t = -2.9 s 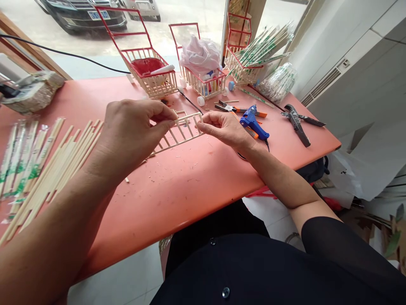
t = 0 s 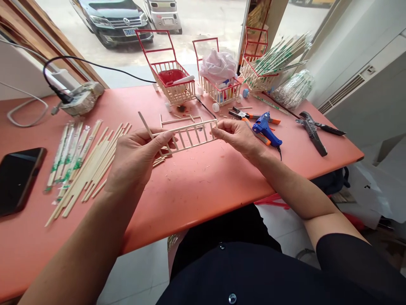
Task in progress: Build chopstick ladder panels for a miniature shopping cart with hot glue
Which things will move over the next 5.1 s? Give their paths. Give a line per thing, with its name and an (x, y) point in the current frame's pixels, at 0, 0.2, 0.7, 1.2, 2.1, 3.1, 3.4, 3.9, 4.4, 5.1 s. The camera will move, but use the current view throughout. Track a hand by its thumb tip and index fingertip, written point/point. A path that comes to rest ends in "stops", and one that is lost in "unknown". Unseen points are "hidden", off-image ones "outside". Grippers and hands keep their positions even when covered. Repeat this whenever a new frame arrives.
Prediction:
wooden chopstick ladder panel: (185, 137) (186, 137) (187, 133) (188, 135) (186, 129) (184, 136) (175, 129) (172, 127) stops
blue hot glue gun: (265, 127) (265, 127) (265, 127) (265, 127) (265, 127) (265, 127) (265, 127) (265, 126) (267, 125) (242, 89)
left hand: (179, 135)/(173, 138) (180, 135)/(173, 139) (188, 142)/(176, 148) (171, 126)/(160, 120) (199, 146)/(191, 146) (190, 143)/(185, 148) (183, 138)/(178, 139) (179, 137)/(174, 137) (182, 138)/(177, 138) (181, 135)/(177, 137)
right hand: (205, 130)/(215, 136) (206, 129)/(214, 136) (208, 125)/(219, 137) (206, 129)/(215, 137) (209, 121)/(215, 136) (210, 121)/(211, 134) (219, 113)/(219, 121) (265, 136)/(272, 132) (267, 135)/(274, 128) (244, 98)/(236, 118)

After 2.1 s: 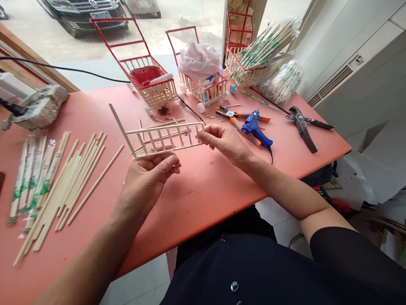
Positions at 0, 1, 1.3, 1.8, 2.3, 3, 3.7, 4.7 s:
wooden chopstick ladder panel: (166, 139) (165, 146) (154, 139) (151, 137) (152, 139) (150, 137) (155, 141) (157, 141)
blue hot glue gun: (254, 125) (254, 125) (254, 125) (255, 124) (257, 123) (225, 94) (222, 109) (221, 109)
left hand: (183, 157)/(175, 156) (173, 154)/(169, 158) (165, 149)/(160, 149) (160, 147)/(155, 146) (163, 149)/(158, 148) (161, 146)/(157, 147) (164, 150)/(156, 155) (166, 150)/(160, 155)
right hand: (190, 130)/(202, 141) (191, 129)/(197, 139) (202, 118)/(205, 125) (255, 134)/(263, 130) (258, 133)/(265, 125) (226, 104)/(222, 122) (218, 116)/(219, 133) (215, 117)/(219, 134)

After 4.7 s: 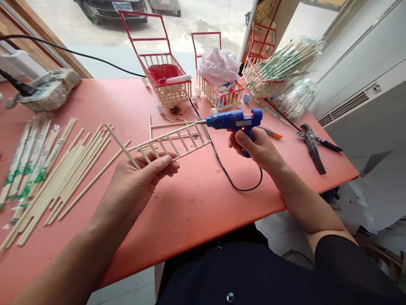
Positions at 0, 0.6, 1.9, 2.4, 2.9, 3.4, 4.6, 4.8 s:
wooden chopstick ladder panel: (168, 145) (166, 145) (166, 144) (165, 144) (166, 144) (167, 145) (151, 138) (151, 138)
blue hot glue gun: (239, 121) (238, 122) (238, 123) (238, 124) (239, 123) (241, 122) (234, 131) (234, 131)
left hand: (176, 155)/(169, 159) (175, 155)/(166, 160) (175, 156)/(171, 158) (177, 158)/(171, 157) (177, 159)/(170, 159) (174, 157)/(169, 160) (161, 150)/(158, 150) (161, 150)/(157, 150)
right hand: (234, 130)/(231, 145) (234, 131)/(231, 146) (230, 133)/(230, 146) (230, 133)/(231, 145) (230, 134)/(231, 145) (232, 132)/(232, 144) (225, 142)/(229, 152) (226, 142)/(229, 152)

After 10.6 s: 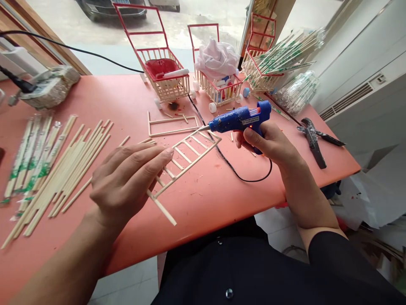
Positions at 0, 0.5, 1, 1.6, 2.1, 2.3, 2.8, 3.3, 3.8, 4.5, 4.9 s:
wooden chopstick ladder panel: (180, 159) (181, 161) (181, 160) (171, 152) (171, 150) (171, 150) (171, 151) (171, 150) (171, 150) (174, 153) (173, 152)
blue hot glue gun: (243, 119) (241, 120) (242, 120) (249, 119) (249, 119) (249, 119) (250, 118) (250, 118) (253, 117) (247, 121) (253, 118)
left hand: (162, 163)/(176, 149) (163, 164)/(178, 152) (160, 167)/(177, 148) (152, 155)/(169, 142) stops
right hand: (243, 131)/(240, 145) (239, 131)/(239, 144) (240, 132)/(241, 145) (252, 133)/(248, 144) (250, 134)/(248, 143) (249, 131)/(249, 142) (249, 131)/(250, 143) (251, 132)/(251, 143) (251, 131)/(257, 144) (249, 136)/(253, 146) (254, 131)/(257, 146)

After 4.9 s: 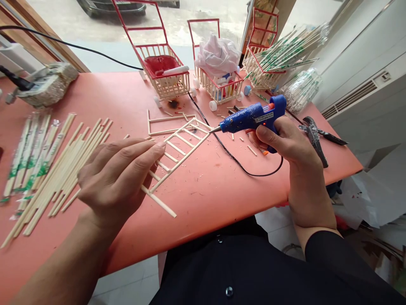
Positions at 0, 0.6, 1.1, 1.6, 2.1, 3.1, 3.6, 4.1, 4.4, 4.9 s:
wooden chopstick ladder panel: (173, 152) (174, 152) (175, 152) (172, 150) (174, 152) (176, 154) (182, 160) stops
left hand: (153, 155)/(168, 144) (155, 156)/(171, 144) (153, 155)/(170, 144) (151, 155)/(169, 146) (153, 154)/(167, 146) (155, 158)/(168, 148) (162, 165)/(177, 155) (158, 160)/(177, 159) stops
right hand: (256, 131)/(258, 145) (254, 130)/(256, 144) (255, 129)/(254, 145) (254, 129)/(257, 144) (252, 135)/(253, 146) (254, 132)/(256, 145) (254, 131)/(253, 144) (251, 136)/(248, 145) (250, 136)/(249, 144) (253, 131)/(252, 144)

